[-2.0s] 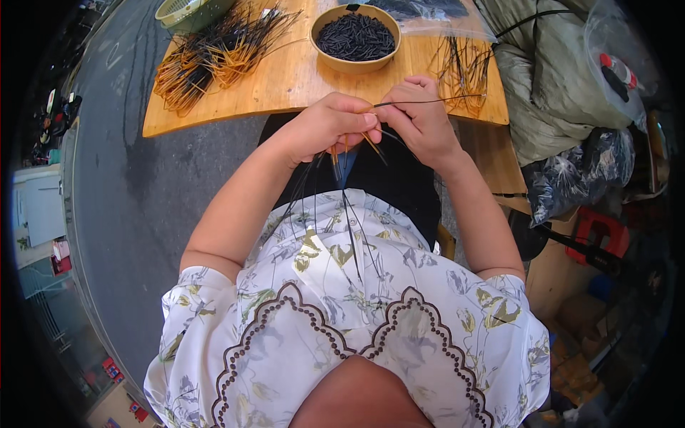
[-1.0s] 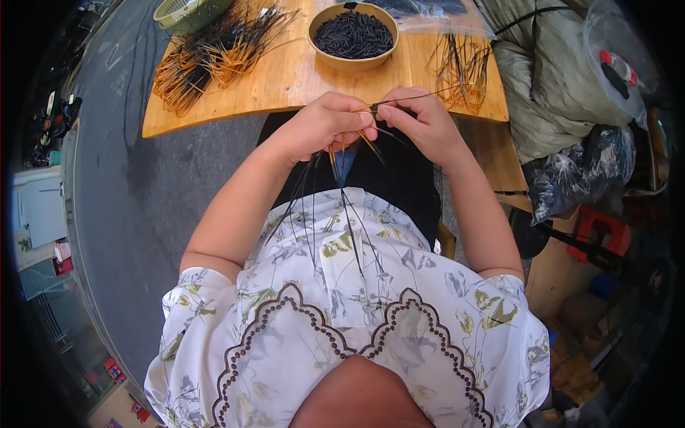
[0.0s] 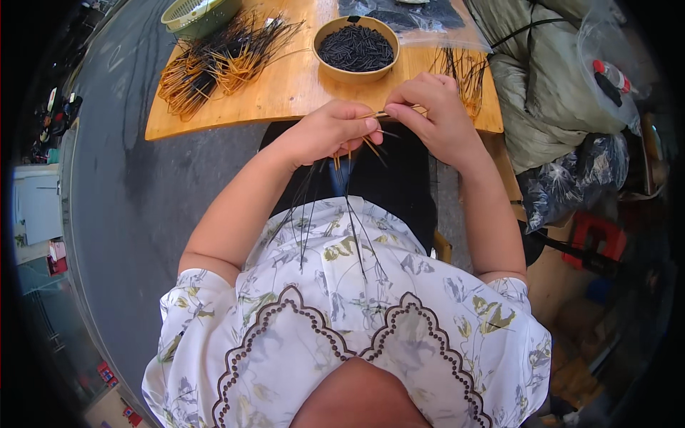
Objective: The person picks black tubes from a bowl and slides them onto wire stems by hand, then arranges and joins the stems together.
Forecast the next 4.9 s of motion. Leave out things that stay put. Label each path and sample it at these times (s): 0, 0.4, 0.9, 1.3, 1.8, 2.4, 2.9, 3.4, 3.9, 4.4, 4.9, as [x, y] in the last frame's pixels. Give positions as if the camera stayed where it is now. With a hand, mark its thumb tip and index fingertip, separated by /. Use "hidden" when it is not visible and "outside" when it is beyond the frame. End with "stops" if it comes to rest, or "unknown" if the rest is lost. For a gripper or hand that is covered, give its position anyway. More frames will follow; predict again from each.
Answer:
bunch of black and orange wire stems: [342, 156] [341, 157] [343, 159] [342, 159] [344, 160] [344, 162] [344, 165] [345, 164] [345, 165] [346, 169] [312, 108]
left hand: [377, 123]/[376, 142] [375, 127]/[373, 146] [376, 129]/[372, 151] [375, 128]/[372, 150] [374, 132]/[371, 153] [374, 134]/[368, 153] [372, 138]/[363, 154] [373, 135]/[364, 152] [373, 139]/[363, 153] [375, 144]/[367, 157] [335, 65]/[344, 82]
right hand: [396, 112]/[397, 105] [389, 114]/[392, 111] [388, 122]/[391, 117] [386, 119]/[390, 122] [384, 125]/[385, 122] [387, 126]/[389, 123] [388, 129]/[390, 130] [389, 126]/[390, 126] [386, 132]/[387, 142] [385, 139]/[388, 139] [460, 83]/[470, 66]

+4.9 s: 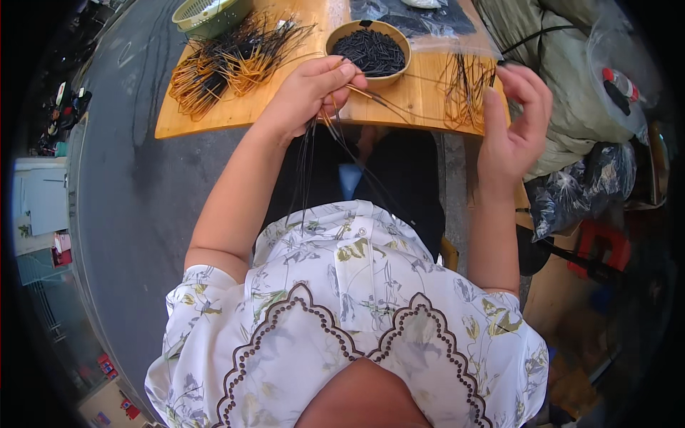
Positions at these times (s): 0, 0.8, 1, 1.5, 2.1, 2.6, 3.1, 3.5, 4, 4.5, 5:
bunch of black and orange wire stems: [327, 111] [271, 58] [247, 44] [255, 60] hidden hidden hidden hidden hidden hidden hidden
bunch of black and orange wire stems: [466, 90] [466, 90] [466, 90] [466, 90] [466, 90] [484, 103] [591, 135] [549, 109] [361, 113] [346, 138] [346, 150]
left hand: [352, 69]/[361, 86] [253, 49]/[257, 43] [228, 42]/[225, 38] [249, 68]/[248, 59] [455, 133]/[473, 113] [455, 127]/[465, 110] [455, 122]/[459, 106] [453, 117]/[463, 98] [372, 91]/[392, 84] [343, 120]/[356, 121] [353, 115]/[363, 111]
right hand: [477, 93]/[487, 77] [288, 42]/[290, 42] [260, 22]/[263, 25] [278, 62]/[283, 50] [480, 130]/[486, 112] [492, 140]/[497, 131] [596, 154]/[596, 149] [561, 134]/[559, 123] [385, 160]/[396, 129] [374, 115]/[363, 125] [356, 125]/[346, 138]

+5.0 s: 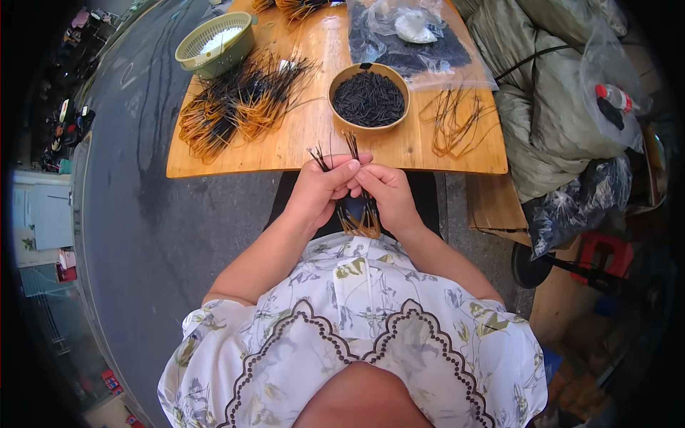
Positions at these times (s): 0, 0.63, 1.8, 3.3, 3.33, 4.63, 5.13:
bunch of black and orange wire stems: [351, 196] [331, 177] [340, 180] [345, 178] [345, 178] [348, 183] [336, 182]
small black tube: hidden hidden [369, 125] [379, 126] [378, 126] [365, 151] hidden
left hand: [356, 164]/[365, 158] [338, 145]/[340, 140] [353, 154]/[351, 151] [361, 149]/[358, 145] [360, 148]/[358, 144] [360, 149]/[357, 145] [344, 146]/[341, 144]
right hand: [359, 173]/[350, 184] [368, 106]/[371, 103] [382, 120]/[383, 112] [391, 121]/[394, 112] [391, 121]/[394, 112] [373, 151]/[377, 154] [375, 108]/[372, 108]

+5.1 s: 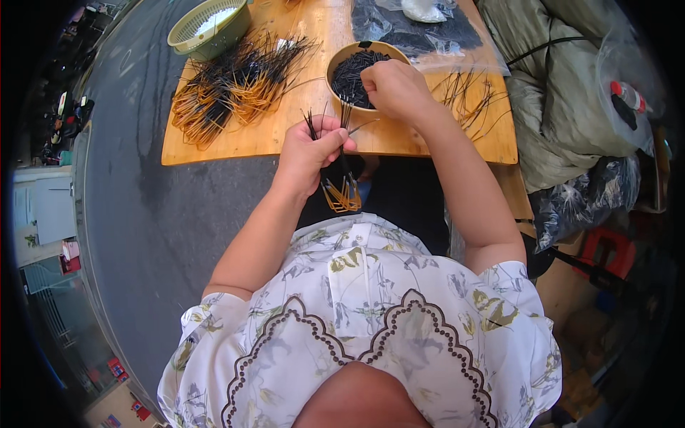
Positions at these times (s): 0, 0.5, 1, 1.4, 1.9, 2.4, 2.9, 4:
bunch of black and orange wire stems: [336, 168] [331, 169] [338, 160] [344, 164] [346, 165] [346, 165] [351, 167] [338, 177]
small black tube: hidden hidden [378, 91] [376, 108] [375, 110] [384, 108] [373, 128] hidden
left hand: [344, 130]/[341, 128] [343, 133]/[338, 129] [352, 130]/[347, 126] [360, 134]/[356, 131] [360, 138]/[359, 136] [361, 133]/[357, 129] [367, 138]/[366, 134] [338, 133]/[336, 129]
right hand: [378, 90]/[375, 89] [368, 90]/[374, 85] [385, 98]/[382, 92] [388, 105]/[389, 98] [385, 107]/[389, 95] [393, 114]/[396, 100] [382, 125]/[384, 122] [389, 116]/[390, 111]

